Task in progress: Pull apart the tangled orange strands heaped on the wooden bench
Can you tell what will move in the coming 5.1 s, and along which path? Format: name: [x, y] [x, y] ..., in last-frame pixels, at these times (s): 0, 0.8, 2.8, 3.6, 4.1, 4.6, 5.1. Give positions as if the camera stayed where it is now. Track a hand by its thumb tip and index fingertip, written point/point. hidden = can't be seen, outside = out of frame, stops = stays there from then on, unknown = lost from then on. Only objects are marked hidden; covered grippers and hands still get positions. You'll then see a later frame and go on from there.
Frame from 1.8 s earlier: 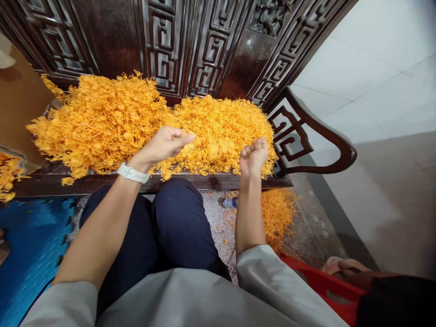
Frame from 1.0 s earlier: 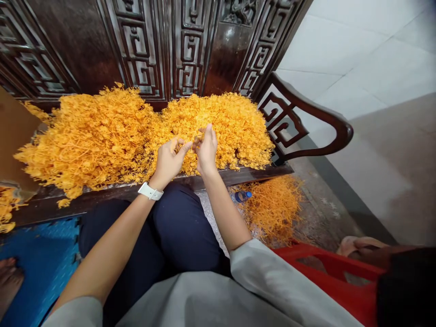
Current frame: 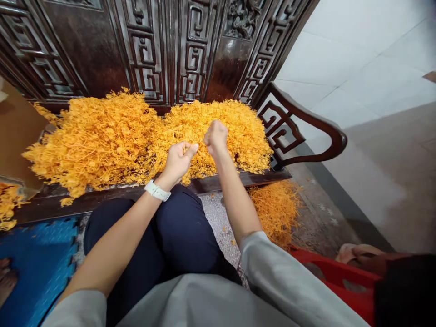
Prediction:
branched orange stem: [199, 149] [195, 145] [194, 160] [164, 111] [182, 130] [184, 119] [176, 117]
left hand: [201, 144]/[191, 155] [192, 149]/[187, 155] [202, 149]/[191, 161] [173, 120]/[154, 99] [182, 123]/[177, 114] [182, 128]/[177, 127] [167, 130]/[163, 130]
right hand: [214, 117]/[217, 129] [206, 115]/[203, 127] [234, 105]/[234, 118] [185, 132]/[189, 124] [181, 136]/[184, 139] [186, 131]/[176, 136] [184, 156]/[182, 172]

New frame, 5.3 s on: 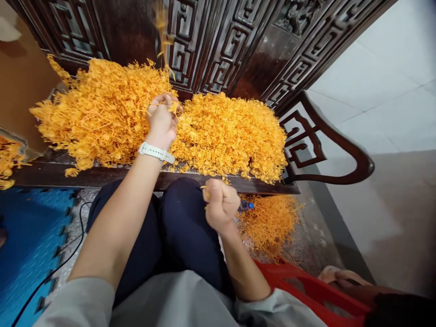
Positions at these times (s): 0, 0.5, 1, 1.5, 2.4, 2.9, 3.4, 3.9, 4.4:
branched orange stem: [166, 77] [204, 87] [165, 96] [206, 95] [182, 92] [202, 116] [191, 110] [186, 106] [173, 117]
left hand: [172, 91]/[170, 97] [199, 107]/[194, 107] [181, 113]/[175, 111] [203, 119]/[195, 113] [176, 110]/[172, 109] [196, 124]/[193, 120] [186, 112]/[182, 113] [180, 111]/[175, 111] [178, 114]/[172, 114]
right hand: [216, 178]/[214, 199] [228, 124]/[214, 140] [171, 211]/[180, 220] [220, 139]/[207, 153] [207, 196]/[198, 192] [196, 155]/[195, 162] unknown

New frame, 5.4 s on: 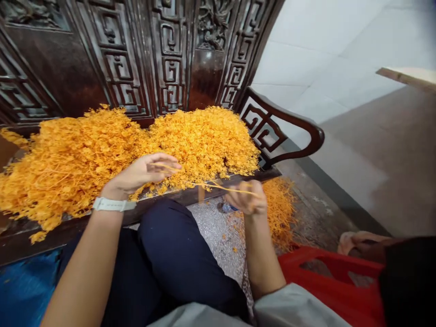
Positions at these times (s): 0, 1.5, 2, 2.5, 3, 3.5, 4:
orange sprig with curly tufts: hidden hidden hidden [166, 154] [173, 153] [182, 129] [219, 85]
left hand: [170, 175]/[175, 161] [145, 162]/[143, 154] [135, 146]/[136, 145] [157, 176]/[153, 166] [150, 173]/[144, 172] [141, 179]/[139, 167] [125, 173]/[124, 165]
right hand: [251, 189]/[251, 196] [135, 177]/[146, 179] [145, 170]/[148, 159] [170, 151]/[173, 155] [185, 145]/[192, 148] [188, 123]/[196, 128] [228, 61]/[229, 76]

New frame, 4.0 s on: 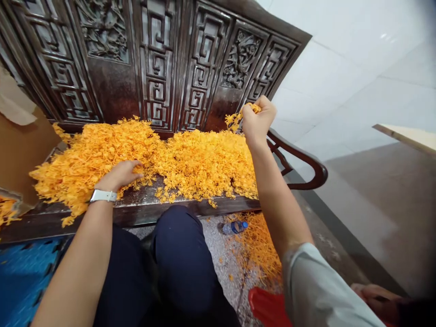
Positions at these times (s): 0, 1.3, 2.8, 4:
orange sprig with curly tufts: [240, 116] [162, 181] [157, 179] [178, 179]
left hand: [143, 174]/[143, 167] [176, 152]/[175, 162] [171, 152]/[173, 162] [184, 172]/[183, 178]
right hand: [250, 101]/[249, 111] [192, 150]/[198, 140] [201, 126]/[203, 138] [204, 128]/[206, 136]

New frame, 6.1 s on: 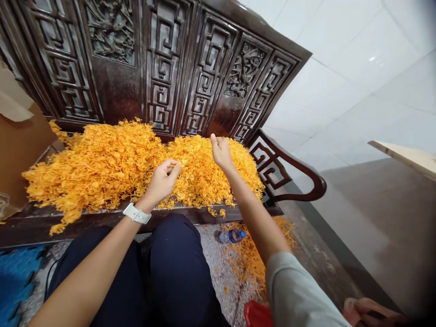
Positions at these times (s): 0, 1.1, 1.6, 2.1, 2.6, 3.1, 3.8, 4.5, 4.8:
orange sprig with curly tufts: [178, 171] [185, 182] [192, 176] [167, 168] [196, 176] [191, 191] [182, 180] [175, 171] [162, 153]
left hand: [182, 167]/[180, 171] [187, 179]/[184, 186] [196, 174]/[192, 181] [165, 147]/[167, 152] [199, 171]/[191, 176] [201, 185]/[191, 189] unknown
right hand: [210, 134]/[214, 147] [220, 141]/[217, 152] [223, 160]/[216, 168] [219, 168]/[223, 154] [211, 165]/[207, 171] [236, 153]/[234, 155] [218, 189]/[214, 189] [203, 185]/[198, 192] [274, 206]/[256, 202]

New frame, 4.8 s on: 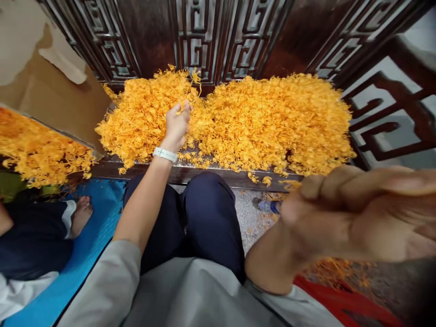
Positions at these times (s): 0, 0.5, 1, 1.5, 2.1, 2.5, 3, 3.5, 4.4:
orange sprig with curly tufts: [190, 103] [202, 106] [202, 127] [212, 139] [184, 103] [194, 106] [203, 121] [205, 130] [206, 105]
left hand: [192, 102]/[188, 113] [206, 105]/[204, 118] [210, 108]/[204, 123] [221, 116]/[212, 126] [185, 94]/[182, 105] [199, 101]/[200, 102] [209, 106]/[218, 107] [209, 108]/[217, 116] [211, 115]/[211, 119]
right hand: [381, 170]/[331, 162] [240, 137]/[236, 119] [212, 148]/[219, 130] [212, 156]/[213, 160] [249, 115]/[251, 106] [207, 134]/[208, 136] [224, 141]/[225, 149] [249, 135]/[270, 111] [334, 161]/[277, 133]

